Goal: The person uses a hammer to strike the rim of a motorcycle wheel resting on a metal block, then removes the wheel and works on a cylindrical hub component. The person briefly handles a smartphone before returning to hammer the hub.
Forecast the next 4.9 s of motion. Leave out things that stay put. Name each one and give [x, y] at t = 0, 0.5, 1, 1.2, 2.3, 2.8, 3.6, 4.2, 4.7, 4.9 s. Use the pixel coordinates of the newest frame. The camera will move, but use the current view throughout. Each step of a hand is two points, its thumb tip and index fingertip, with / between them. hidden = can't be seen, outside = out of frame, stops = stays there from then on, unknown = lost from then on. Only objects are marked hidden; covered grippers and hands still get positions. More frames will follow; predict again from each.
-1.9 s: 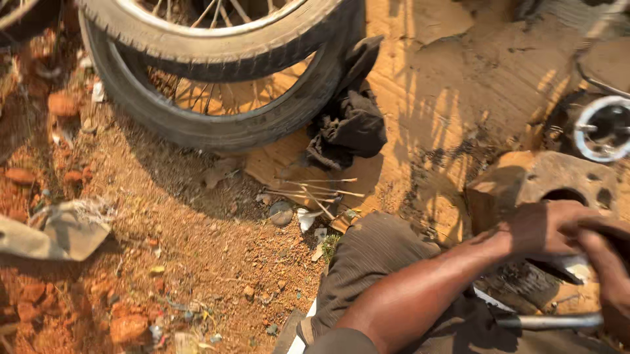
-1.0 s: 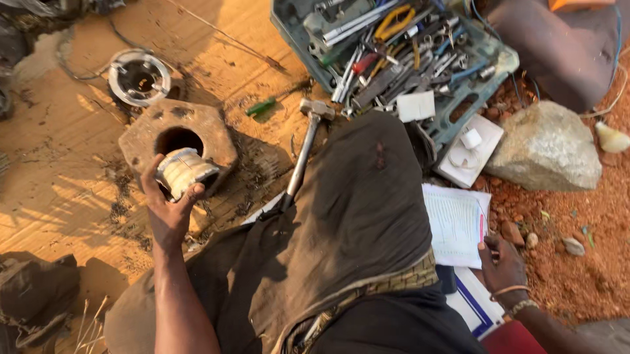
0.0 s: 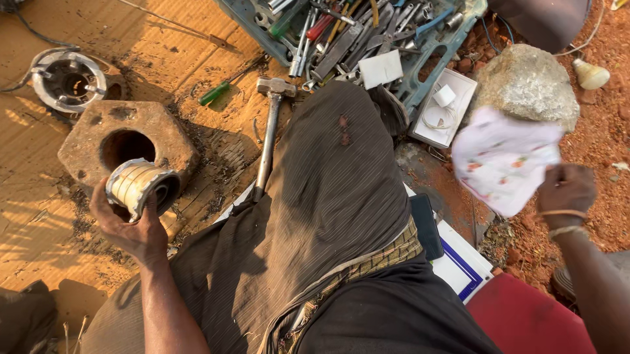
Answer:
white printed paper sheet: [506, 159] [446, 179] stops
black smartphone: [425, 226] [421, 221] [427, 222] [431, 223] [429, 196] stops
right hand: [547, 167]/[550, 178] [427, 255]/[440, 218] [429, 242]/[443, 211] [438, 238]/[449, 219] [427, 220]/[451, 195] [423, 222]/[449, 193] [444, 215]/[458, 189] [437, 222]/[454, 186] stops

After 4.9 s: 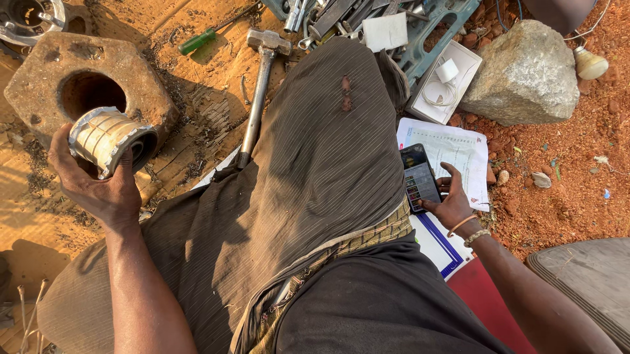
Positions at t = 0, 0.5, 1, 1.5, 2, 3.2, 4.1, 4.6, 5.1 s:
cylindrical metal hub with cream ribbed body: [111, 142] [114, 141] [120, 134] [126, 128] [137, 129] [94, 146] [98, 137] [96, 125] [88, 125]
steel hammer with metal handle: [260, 88] [260, 88] [260, 88] [260, 88] [260, 88] [274, 81] [257, 112] [217, 103] [139, 92]
black smartphone: [419, 178] [415, 181] [422, 179] [425, 166] hidden hidden hidden hidden hidden
left hand: [129, 141]/[74, 130] [131, 141]/[79, 129] [134, 142]/[77, 121] [141, 139]/[85, 115] [151, 138]/[107, 113] [134, 153]/[44, 137] [125, 142]/[61, 143] [139, 140]/[49, 129] [128, 141]/[34, 121]
right hand: [420, 204]/[444, 165] [414, 236]/[425, 178] [421, 207]/[435, 176] [423, 181]/[450, 160] [307, 163]/[310, 131] [252, 113]/[256, 78] [248, 117]/[254, 121] [224, 136]/[237, 139] [181, 131]/[183, 110]

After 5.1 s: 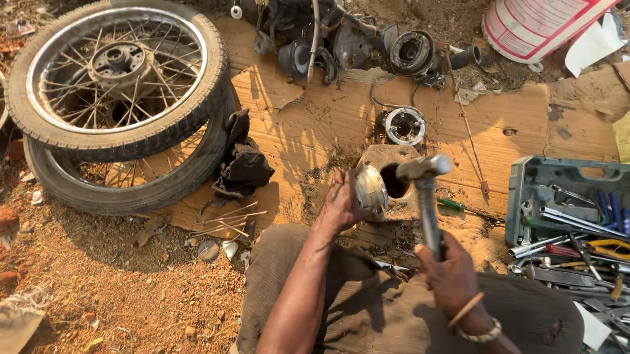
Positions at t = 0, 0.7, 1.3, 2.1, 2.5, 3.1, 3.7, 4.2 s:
cylindrical metal hub with cream ribbed body: [370, 189] [358, 186] [415, 183] [400, 183] [403, 181] [406, 180] [416, 180] [407, 184]
steel hammer with metal handle: [428, 211] [449, 208] [524, 244] [466, 206] outside [582, 197] [477, 230] hidden
left hand: [371, 211]/[358, 167] [368, 201]/[348, 163] [410, 206]/[406, 162] [399, 208]/[390, 162] [398, 207]/[394, 163] [401, 207]/[399, 161] [395, 188]/[396, 161] [402, 213]/[395, 169]
right hand: [423, 245]/[429, 236] [433, 243]/[445, 246] [488, 272]/[493, 269] [447, 235]/[455, 247] [552, 234]/[555, 242] [513, 235]/[520, 243] [449, 252]/[457, 251] [540, 240]/[553, 245]

